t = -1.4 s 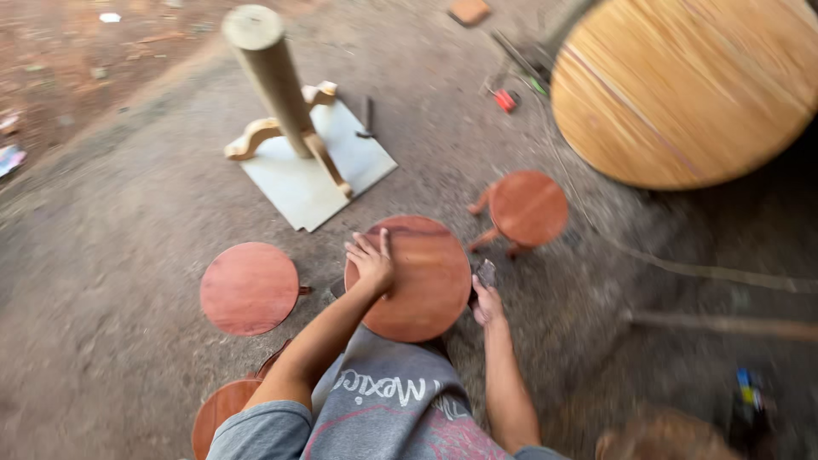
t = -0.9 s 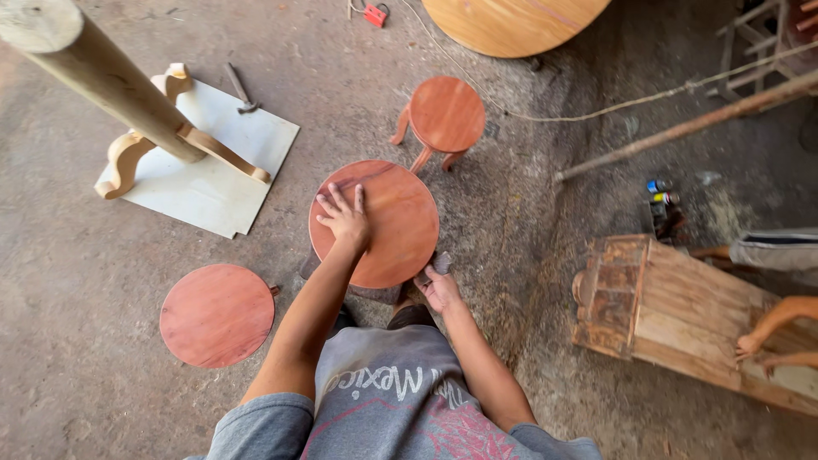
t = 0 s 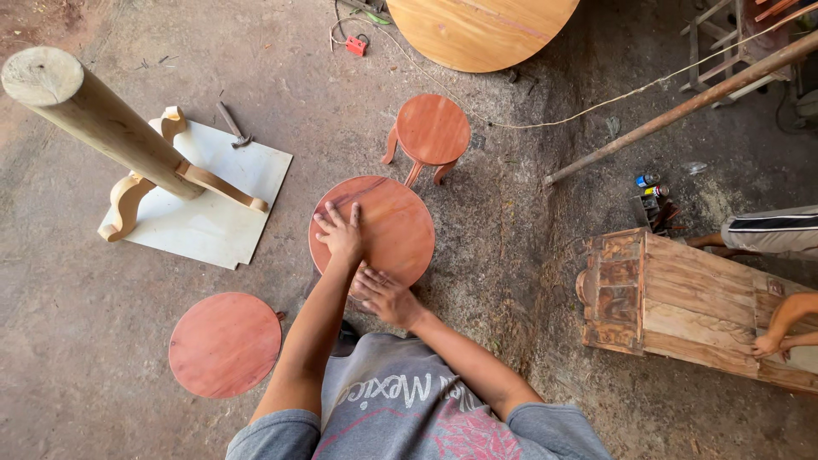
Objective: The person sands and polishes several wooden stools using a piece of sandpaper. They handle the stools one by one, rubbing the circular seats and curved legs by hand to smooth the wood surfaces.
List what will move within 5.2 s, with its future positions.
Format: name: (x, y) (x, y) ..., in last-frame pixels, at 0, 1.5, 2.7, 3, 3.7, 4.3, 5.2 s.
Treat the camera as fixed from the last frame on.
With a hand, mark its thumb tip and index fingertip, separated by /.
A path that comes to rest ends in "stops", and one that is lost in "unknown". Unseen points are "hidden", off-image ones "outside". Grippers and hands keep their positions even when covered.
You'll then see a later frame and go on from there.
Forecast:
round wooden stool with dark grain streak: (372, 235) (371, 237) (385, 239) (385, 243) (374, 241) (375, 247) (375, 256)
piece of sandpaper: (362, 273) (377, 224) (366, 224) (364, 224) (337, 206) (367, 236) hidden
left hand: (362, 265)/(354, 203) (368, 225)/(349, 189) (367, 223)/(356, 190) (366, 266)/(317, 237) (380, 288)/(313, 267) (384, 288)/(312, 279) (376, 295)/(324, 313)
right hand: (364, 301)/(355, 279) (384, 241)/(372, 229) (390, 215)/(374, 202) (372, 239)/(353, 228) (338, 220)/(321, 203) (364, 251)/(350, 233) (378, 247)/(367, 226)

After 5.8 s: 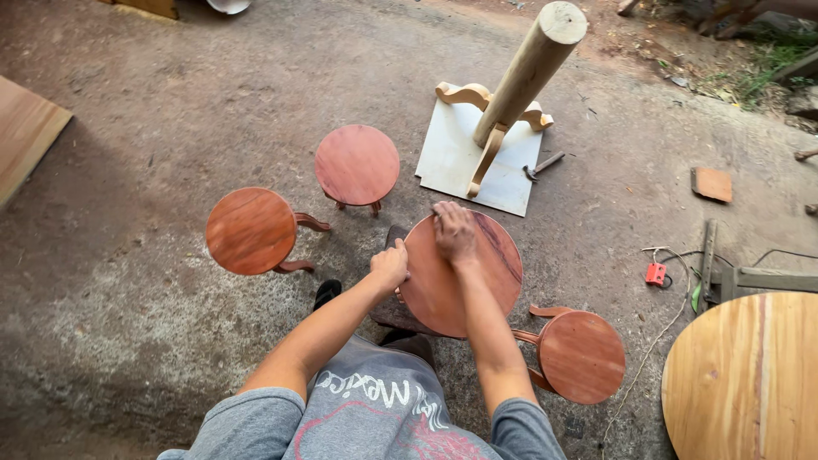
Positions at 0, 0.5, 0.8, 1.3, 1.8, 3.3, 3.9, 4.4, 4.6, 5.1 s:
piece of sandpaper: hidden (523, 235) (532, 273) hidden hidden (487, 266) stops
left hand: (408, 274)/(396, 243) (403, 273)/(394, 249) (410, 258)/(412, 214) (434, 247)/(449, 221) (434, 244)/(454, 220) (422, 275)/(406, 273) (423, 288)/(416, 291) (414, 268)/(412, 271) (411, 265)/(411, 264) (421, 278)/(401, 244)
right hand: (436, 214)/(436, 203) (517, 230)/(519, 236) (527, 268)/(522, 274) (440, 293)/(444, 275) (435, 299)/(441, 276) (477, 278)/(483, 261) stops

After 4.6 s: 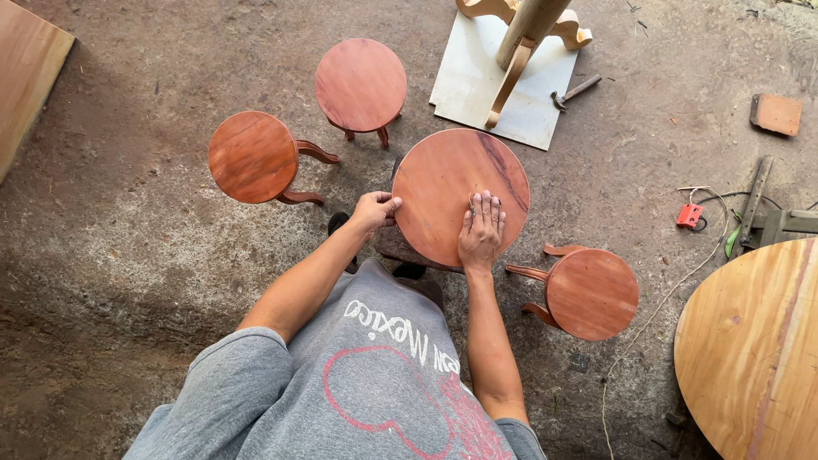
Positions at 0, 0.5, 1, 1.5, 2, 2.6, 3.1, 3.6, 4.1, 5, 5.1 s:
piece of sandpaper: (479, 199) (478, 198) (477, 197) (477, 198) (475, 199) (476, 199) (476, 198) (476, 199) (475, 197) (458, 202) (455, 204)
left hand: (400, 198)/(401, 197) (409, 211)/(390, 175) (414, 251)/(428, 184) (426, 216)/(424, 205) (423, 221)/(434, 191) (426, 215)/(432, 191) (434, 209)/(432, 196) (430, 219)/(431, 201) (430, 216)/(435, 191) (434, 205)/(440, 203) (432, 199)/(435, 197)

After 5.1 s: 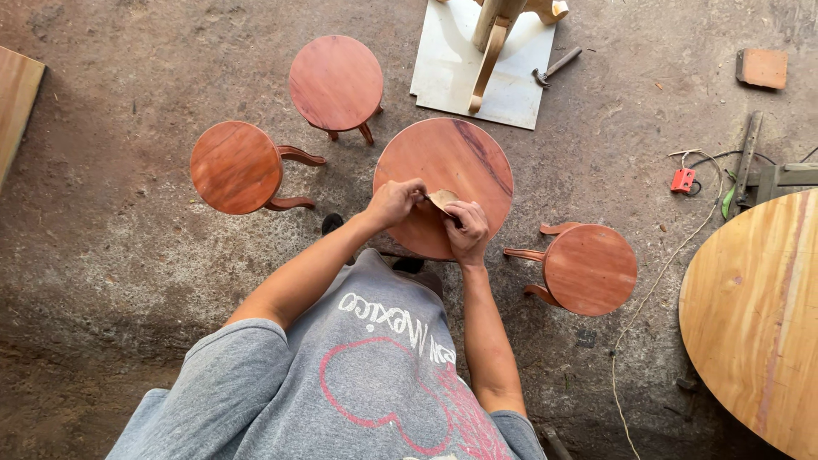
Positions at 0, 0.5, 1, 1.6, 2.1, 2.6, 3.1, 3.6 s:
round wooden stool with dark grain streak: (444, 189) (444, 189) (431, 197) (412, 184) (463, 179) (488, 190) (482, 190) (473, 187)
piece of sandpaper: (442, 199) (438, 218) (503, 214) (500, 216) (498, 217) (516, 229) (513, 230) (503, 227)
left hand: (419, 197)/(422, 195) (415, 192)/(415, 158) (381, 175)/(385, 168) (277, 144)/(269, 145) (492, 144)/(495, 130) (523, 158)/(517, 144) (507, 153)/(505, 138) (495, 144)/(492, 134)
right hand: (446, 215)/(448, 209) (429, 234)/(429, 216) (475, 211)/(497, 201) (452, 211)/(480, 207) (470, 209)/(493, 206) (492, 221)/(511, 220) (488, 222)/(509, 220) (478, 219)/(500, 217)

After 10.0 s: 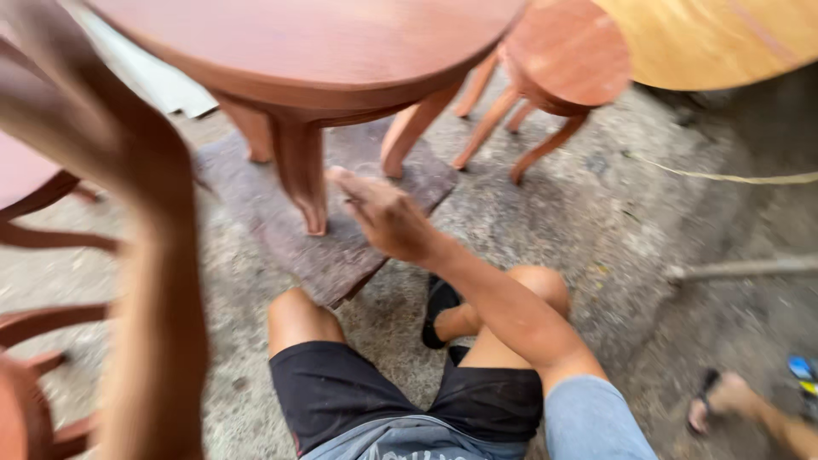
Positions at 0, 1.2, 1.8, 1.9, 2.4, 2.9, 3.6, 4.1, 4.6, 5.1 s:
round wooden stool with dark grain streak: (326, 64) (407, 84) (420, 72) (419, 74) (405, 57) (410, 42) (365, 45) (354, 80) (334, 102) (337, 99)
piece of sandpaper: (343, 181) (346, 290) (337, 293) (339, 293) (479, 97) (450, 114) (398, 144) (415, 144) (385, 140) (345, 123)
right hand: (351, 205)/(339, 173) (362, 291)/(369, 285) (355, 294)/(357, 287) (355, 288)/(355, 282) (487, 81)/(469, 85) (462, 94)/(434, 97) (431, 157)/(402, 163) (416, 130)/(397, 148) (376, 133)/(359, 142) (365, 160)/(350, 161)

